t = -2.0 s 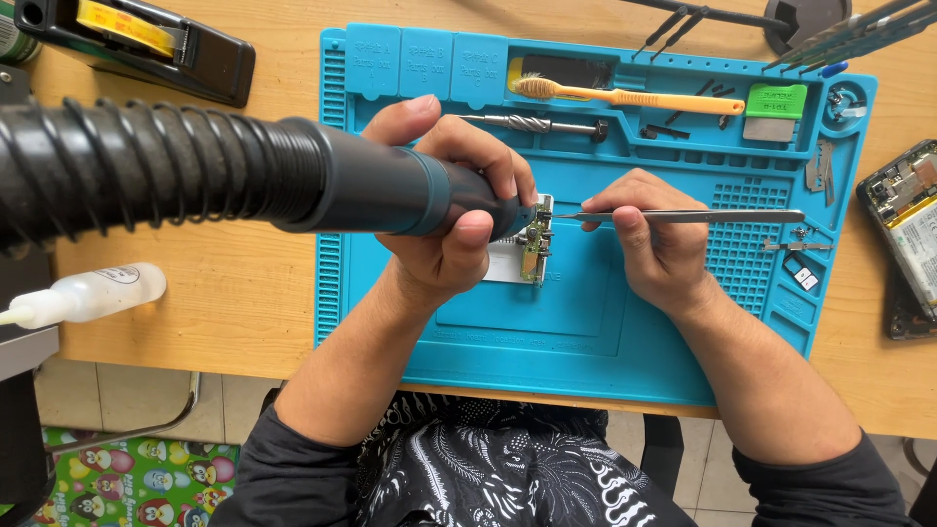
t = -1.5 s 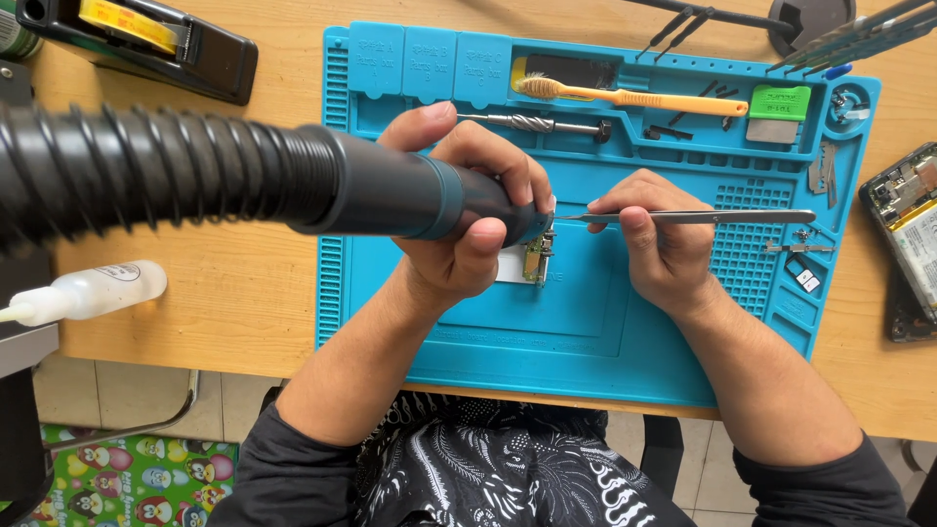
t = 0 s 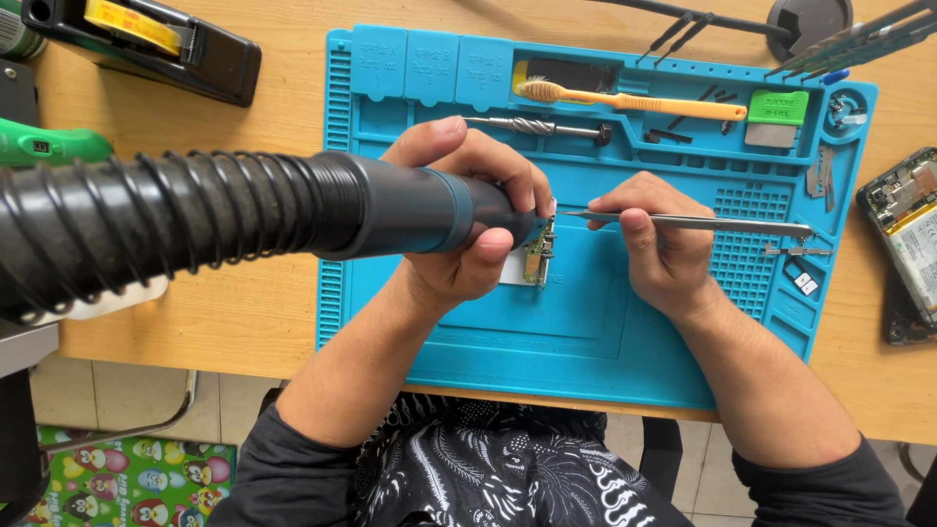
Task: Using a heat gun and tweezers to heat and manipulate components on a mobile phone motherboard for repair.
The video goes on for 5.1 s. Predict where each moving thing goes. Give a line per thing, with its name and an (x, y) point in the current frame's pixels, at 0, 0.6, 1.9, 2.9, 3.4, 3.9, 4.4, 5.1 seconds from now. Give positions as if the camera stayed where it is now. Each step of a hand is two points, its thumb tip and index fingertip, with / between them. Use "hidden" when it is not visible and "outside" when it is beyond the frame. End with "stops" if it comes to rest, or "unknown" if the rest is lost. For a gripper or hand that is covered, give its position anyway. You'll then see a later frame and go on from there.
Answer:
black heat gun with ribbed hose: (413, 209) (418, 212) (412, 210) (411, 196) (413, 206) (397, 197) (417, 209) (424, 212)
left hand: (499, 235)/(453, 137) (497, 241)/(453, 141) (497, 244)/(437, 124) (496, 233)/(444, 115) (496, 240)/(441, 124) (485, 227)/(443, 130) (496, 237)/(455, 139) (501, 241)/(460, 144)

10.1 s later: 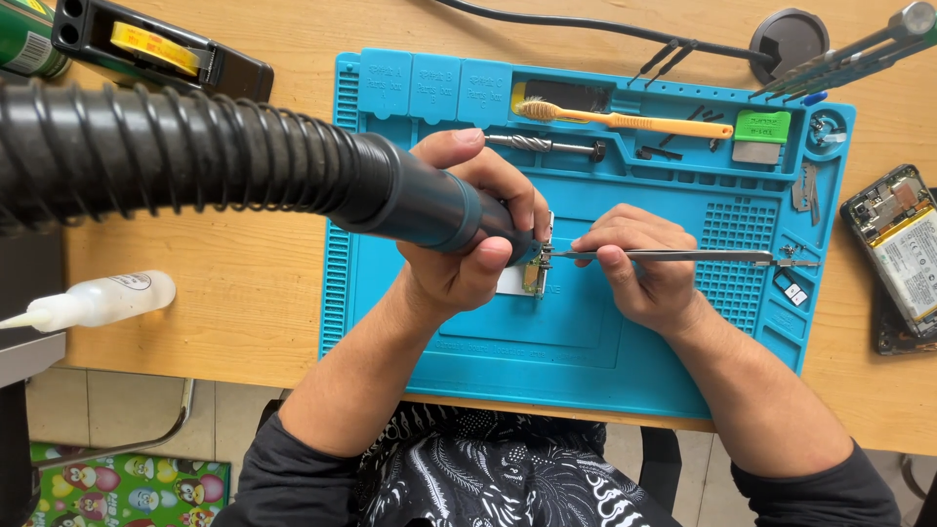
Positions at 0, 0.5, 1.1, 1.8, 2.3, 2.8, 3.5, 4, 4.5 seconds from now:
black heat gun with ribbed hose: (430, 203) (450, 215) (443, 209) (444, 205) (452, 201) (467, 218) (458, 212) stops
left hand: (499, 245)/(479, 151) (511, 258)/(493, 164) (511, 254)/(493, 160) (512, 252)/(498, 159) (514, 252)/(503, 159) (523, 263)/(510, 168) stops

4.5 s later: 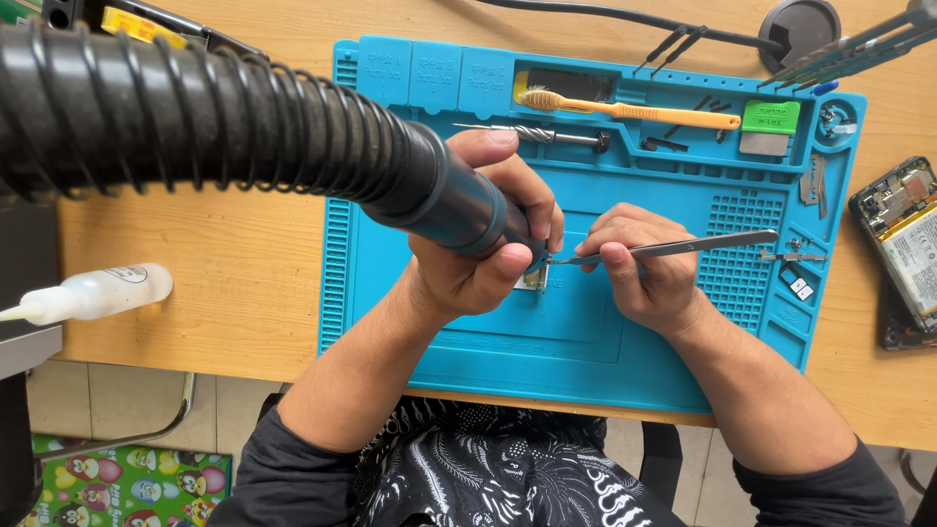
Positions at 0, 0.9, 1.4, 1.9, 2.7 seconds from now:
black heat gun with ribbed hose: (461, 205) (446, 211) (448, 211) (451, 205) (439, 207)
left hand: (522, 253)/(508, 151) (517, 256)/(498, 156) (517, 255)/(499, 155) (521, 248)/(501, 150) (517, 243)/(485, 144)
right hand: (610, 246)/(584, 253) (620, 242)/(588, 247) (618, 243)/(587, 245) (618, 245)/(586, 244) (617, 240)/(592, 236)

